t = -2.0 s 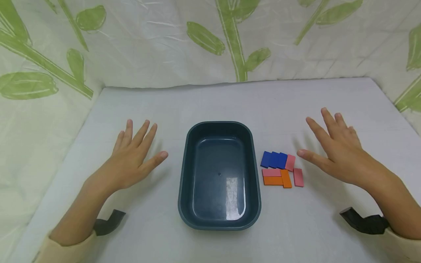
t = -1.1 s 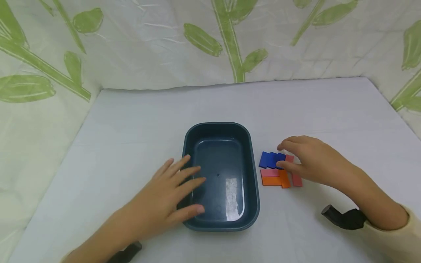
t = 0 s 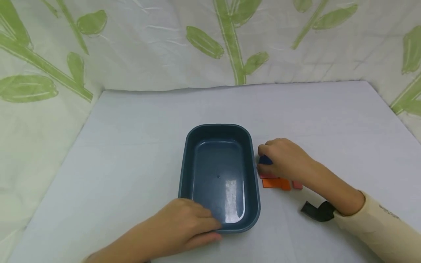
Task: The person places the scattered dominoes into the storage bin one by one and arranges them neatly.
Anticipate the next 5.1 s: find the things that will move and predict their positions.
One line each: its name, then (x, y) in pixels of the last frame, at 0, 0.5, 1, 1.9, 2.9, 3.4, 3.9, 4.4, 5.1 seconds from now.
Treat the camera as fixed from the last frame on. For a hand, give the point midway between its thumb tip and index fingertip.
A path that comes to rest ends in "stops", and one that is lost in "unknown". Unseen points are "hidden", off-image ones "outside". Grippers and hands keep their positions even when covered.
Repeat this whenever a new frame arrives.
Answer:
blue domino: (264, 160) (263, 142) (241, 148) hidden hidden (201, 152) stops
right hand: (259, 163) (257, 146) (234, 152) (217, 153) (195, 157) (197, 155) (235, 144) (270, 162) (271, 165)

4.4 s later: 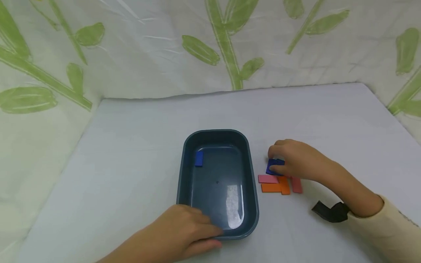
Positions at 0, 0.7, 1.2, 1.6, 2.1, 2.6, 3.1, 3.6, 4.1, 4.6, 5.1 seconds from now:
blue domino: (271, 167) (274, 164) (270, 155) (251, 152) (230, 156) (220, 158) (211, 160) (206, 158) stops
right hand: (267, 166) (268, 169) (266, 162) (248, 157) (226, 159) (218, 161) (208, 163) (199, 158) (199, 157) (244, 148) (274, 167)

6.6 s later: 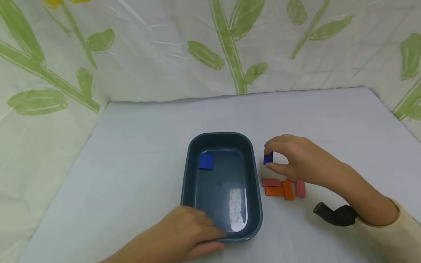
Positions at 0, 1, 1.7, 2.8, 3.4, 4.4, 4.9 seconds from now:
blue domino: (268, 158) (233, 161) (221, 163) (216, 161) stops
right hand: (264, 165) (228, 165) (218, 166) (209, 163) (231, 149) (281, 195) (286, 192)

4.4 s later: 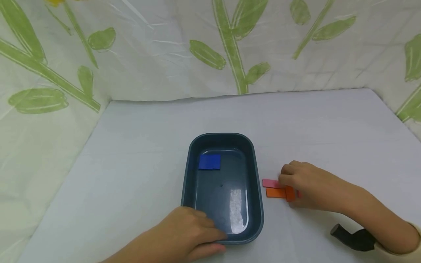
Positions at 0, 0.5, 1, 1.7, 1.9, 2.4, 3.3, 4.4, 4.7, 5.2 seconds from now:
orange domino: (290, 194) (291, 189) (283, 174) (258, 158) (250, 157) (234, 163) (227, 165) (224, 163) stops
right hand: (282, 197) (288, 194) (279, 182) (254, 165) (246, 164) (230, 168) (220, 167) (241, 161) (268, 181) (268, 193)

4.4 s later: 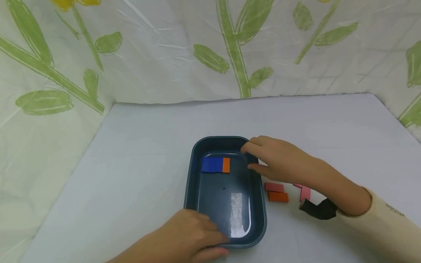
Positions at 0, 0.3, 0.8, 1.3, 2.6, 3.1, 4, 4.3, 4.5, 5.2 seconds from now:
orange domino: (278, 197) (278, 197) (273, 195) (274, 197) (271, 168) (257, 158) (236, 166) (235, 168) stops
right hand: (244, 164) (271, 184) (271, 197) (272, 197) (266, 172) (250, 163) (231, 168) (229, 167) (228, 167) (225, 167)

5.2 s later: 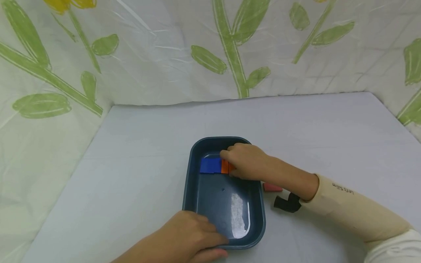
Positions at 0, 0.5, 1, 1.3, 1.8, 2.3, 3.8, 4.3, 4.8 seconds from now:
pink domino: (272, 188) (272, 188) (272, 188) (272, 188) (268, 186) (266, 187) (264, 175) (250, 176) (236, 182)
right hand: (224, 167) (224, 166) (258, 162) (269, 180) (267, 187) (266, 185) (258, 181) (246, 181) (232, 187)

